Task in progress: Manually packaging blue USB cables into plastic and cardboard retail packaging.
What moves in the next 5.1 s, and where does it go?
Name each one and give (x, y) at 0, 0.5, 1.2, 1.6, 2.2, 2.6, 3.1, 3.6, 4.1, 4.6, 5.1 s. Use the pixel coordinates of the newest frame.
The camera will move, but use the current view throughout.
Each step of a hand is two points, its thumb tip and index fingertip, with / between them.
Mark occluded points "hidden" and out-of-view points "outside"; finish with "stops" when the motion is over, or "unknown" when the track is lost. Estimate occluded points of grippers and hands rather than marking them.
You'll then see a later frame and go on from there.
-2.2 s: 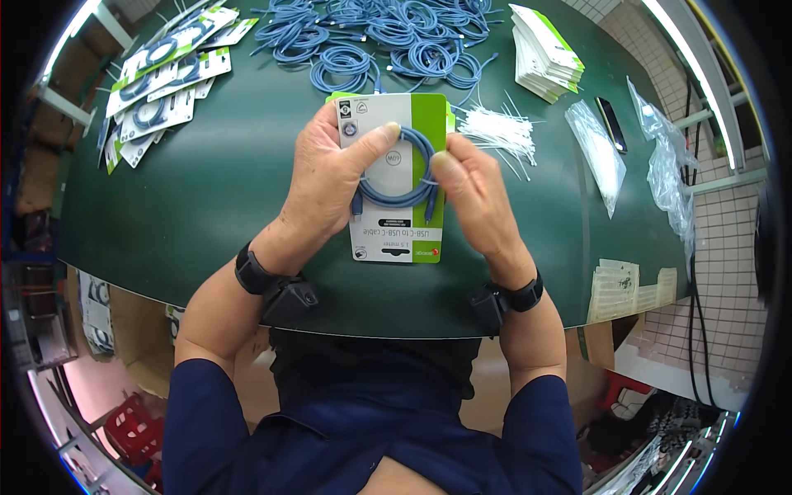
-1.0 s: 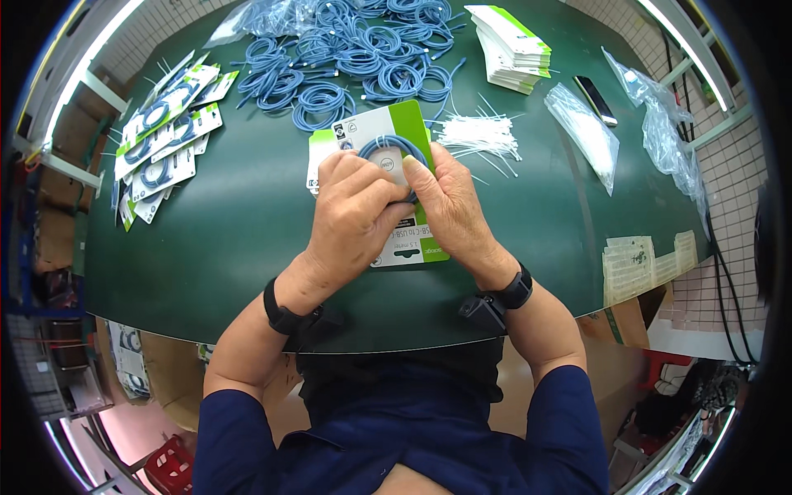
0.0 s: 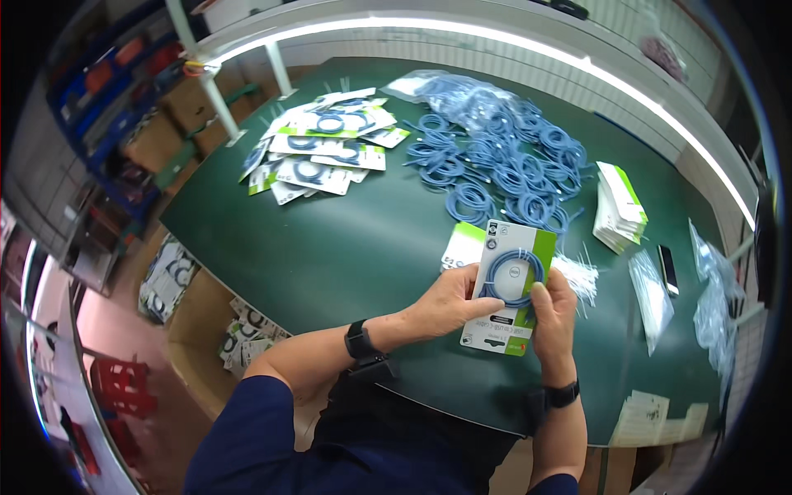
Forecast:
green and white retail card with attached blue cable: (509, 287) (326, 115) (330, 139) stops
coiled blue USB cable: (470, 203) (470, 203) (468, 192) (464, 167) (516, 288) (512, 278) (518, 271) (495, 286) (486, 297) (484, 312) (510, 281)
left hand: (494, 295)/(502, 278) (314, 125)/(319, 126) (467, 205)/(468, 193) (462, 180)/(461, 177) (482, 294)/(506, 299) (473, 270)/(490, 232) (489, 277)/(503, 239) (477, 235)/(509, 260) (487, 253)/(501, 275) (479, 312)/(498, 302) (493, 268)/(490, 221)
right hand: (533, 280)/(523, 270) (515, 271)/(505, 270) (558, 265)/(552, 262) (549, 267)/(542, 264) (545, 275)/(524, 263) (534, 292)/(518, 258) (521, 299)/(514, 257) (521, 278)/(491, 285) (503, 291)/(489, 315) (486, 318)/(487, 332) (517, 286)/(506, 302)

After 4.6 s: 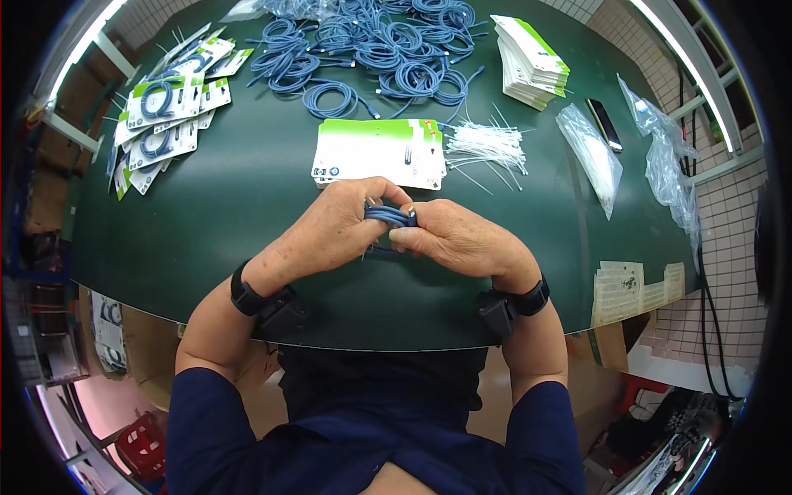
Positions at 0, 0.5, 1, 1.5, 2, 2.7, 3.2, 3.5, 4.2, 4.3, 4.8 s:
coiled blue USB cable: (386, 225) (403, 178) (402, 165) (406, 163) (395, 161) (420, 197) (454, 130) (456, 128) (489, 108) (490, 108) (424, 160)
green and white retail card: (379, 151) (379, 151) (379, 151) (379, 151) (379, 151) (379, 151) (379, 151) (383, 151) (381, 148) (377, 152) (386, 217)
left hand: (382, 226)/(403, 205) (374, 169)/(342, 111) (418, 227)/(434, 164) (409, 212)/(420, 202) (398, 210)/(405, 202) (395, 239)/(418, 240) (390, 186)/(397, 138) (376, 194)/(387, 121) (362, 141)/(370, 125) (362, 159)/(369, 149) (380, 221)/(385, 208)
right hand: (390, 233)/(401, 246) (418, 181)/(412, 204) (418, 169)/(410, 168) (423, 174)/(418, 131) (414, 205)/(407, 176) (439, 256)/(440, 223) (450, 177)/(457, 160) (454, 165)/(459, 151) (479, 148)/(486, 135) (478, 149)/(487, 134) (415, 196)/(425, 184)

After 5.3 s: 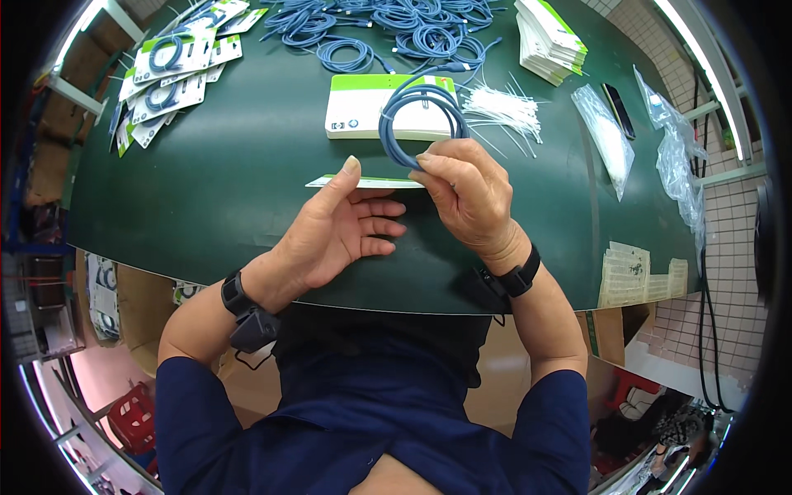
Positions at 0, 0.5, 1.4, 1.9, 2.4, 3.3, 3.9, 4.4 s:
coiled blue USB cable: (422, 127) (423, 109) (396, 126) (397, 130) (393, 128) (347, 96) stops
green and white retail card: (377, 183) (399, 142) (393, 141) (394, 148) (391, 138) (360, 106) (365, 108) (368, 110)
white zip tie: hidden hidden hidden hidden hidden hidden (476, 138) (491, 144)
left hand: (374, 191)/(397, 192) (385, 172)/(406, 157) (392, 125)/(395, 124) (391, 139)/(391, 126) (388, 129)/(389, 119) (343, 96)/(347, 91) (343, 99)/(345, 95) (344, 104)/(346, 99)
right hand: (416, 167)/(427, 155) (429, 160)/(437, 139) (393, 175)/(397, 149) (397, 182)/(401, 157) (396, 177)/(397, 155) (481, 132)/(486, 128) (474, 138)/(481, 136) (481, 132)/(483, 131)

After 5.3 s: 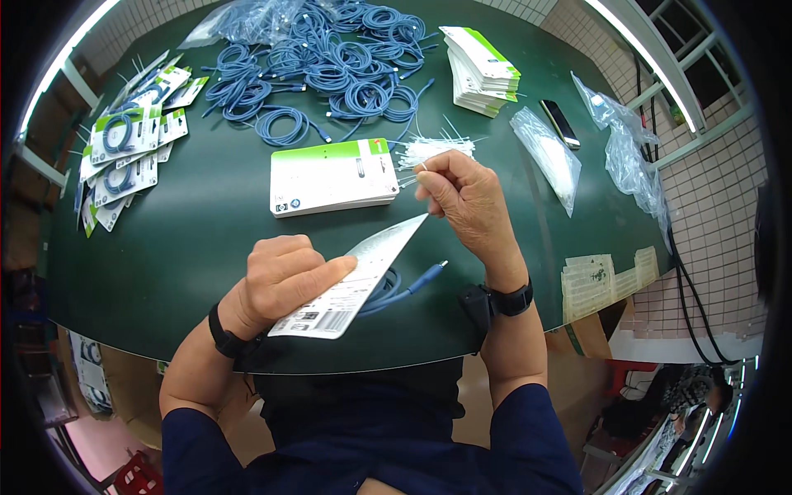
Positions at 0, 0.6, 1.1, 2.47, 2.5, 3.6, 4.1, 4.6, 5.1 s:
coiled blue USB cable: (381, 288) (443, 334) (452, 345) (449, 332) (449, 331) (327, 155) (333, 163) (331, 157) (327, 154)
green and white retail card: (350, 280) (373, 320) (377, 337) (374, 325) (374, 321) (329, 152) (330, 157) (326, 148) (326, 147)
white zip tie: (418, 177) (421, 209) (396, 270) (371, 264) (372, 261) (334, 227) (335, 232) (332, 237) (327, 238)
left hand: (341, 280)/(352, 254) (350, 311)/(374, 298) (360, 328)/(382, 316) (366, 309)/(384, 295) (366, 307)/(383, 292) (316, 161)/(299, 142) (321, 169)/(306, 148) (320, 166)/(310, 145) (316, 164)/(307, 140)
right hand: (420, 174)/(416, 174) (401, 217)/(401, 204) (376, 282)/(382, 268) (371, 278)/(362, 261) (371, 274)/(361, 255) (343, 223)/(334, 221) (342, 223)/(334, 219) (335, 221)/(327, 219) (325, 231)/(319, 228)

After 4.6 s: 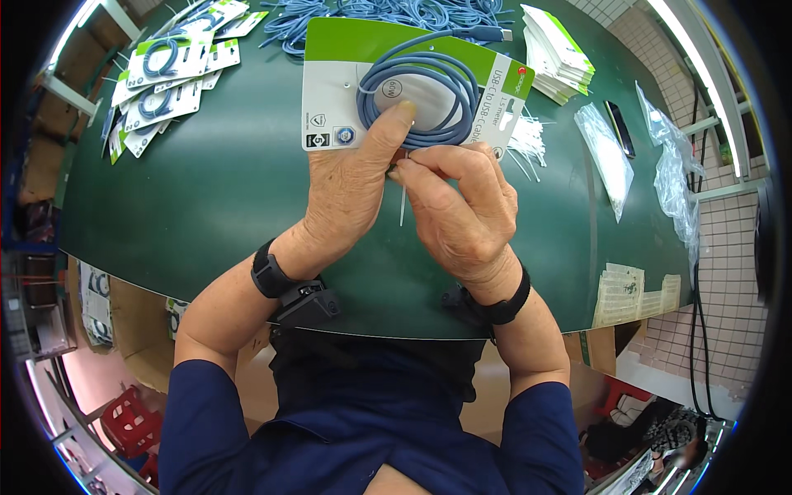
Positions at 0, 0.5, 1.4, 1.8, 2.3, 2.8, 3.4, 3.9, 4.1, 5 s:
coiled blue USB cable: (418, 99) (413, 95) (415, 100) (428, 114) (424, 108) (429, 114) (431, 115) (433, 117) (434, 111) (426, 125)
green and white retail card: (415, 89) (414, 87) (417, 93) (427, 106) (422, 102) (423, 106) (421, 102) (423, 104) (423, 101) (431, 114)
white zip tie: (403, 186) (400, 185) (410, 188) (450, 126) (439, 138) (431, 163) (435, 167) (429, 172) (429, 169) (417, 163)
left hand: (406, 105)/(394, 83) (402, 103)/(391, 77) (399, 105)/(390, 81) (420, 122)/(412, 95) (415, 117)/(403, 94) (420, 118)/(403, 87) (423, 118)/(403, 88) (425, 122)/(411, 97) (427, 127)/(420, 113) (418, 131)/(412, 108)
right hand: (407, 170)/(404, 164) (396, 178)/(396, 171) (394, 178)/(415, 172) (435, 135)/(450, 124) (438, 149)/(430, 136) (432, 174)/(422, 169) (442, 170)/(438, 168) (440, 164)/(438, 162) (438, 153)/(437, 150) (505, 140)/(515, 134)

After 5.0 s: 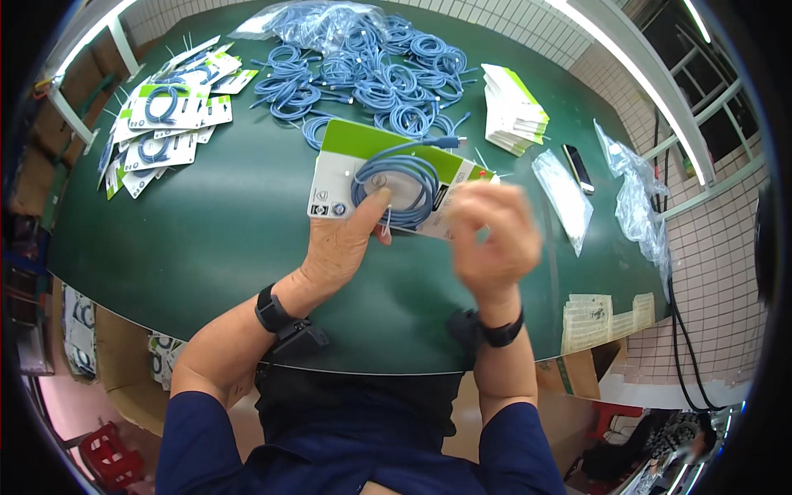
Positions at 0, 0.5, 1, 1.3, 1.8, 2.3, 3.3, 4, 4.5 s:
coiled blue USB cable: (395, 191) (412, 224) (412, 228) (417, 227) (418, 218) (422, 212) (406, 194) (384, 243) (387, 240)
green and white retail card: (398, 181) (425, 211) (425, 215) (428, 216) (425, 218) (428, 206) (414, 189) (396, 241) (391, 241)
white zip tie: (387, 223) (401, 249) (403, 253) (398, 251) (402, 247) hidden hidden hidden hidden
left hand: (388, 196)/(384, 176) (405, 222)/(399, 186) (405, 227)/(401, 187) (408, 227)/(401, 188) (413, 219)/(408, 189) (417, 229)/(417, 198) (389, 203)/(383, 172) (371, 236)/(391, 196) (372, 239)/(390, 213)
right hand: (458, 200)/(465, 196) (449, 244)/(437, 195) (448, 258)/(442, 225) (436, 252)/(429, 230) (474, 234)/(435, 216) (449, 220)/(432, 191) (462, 191)/(462, 184) (423, 230)/(428, 212) (412, 235)/(422, 224)

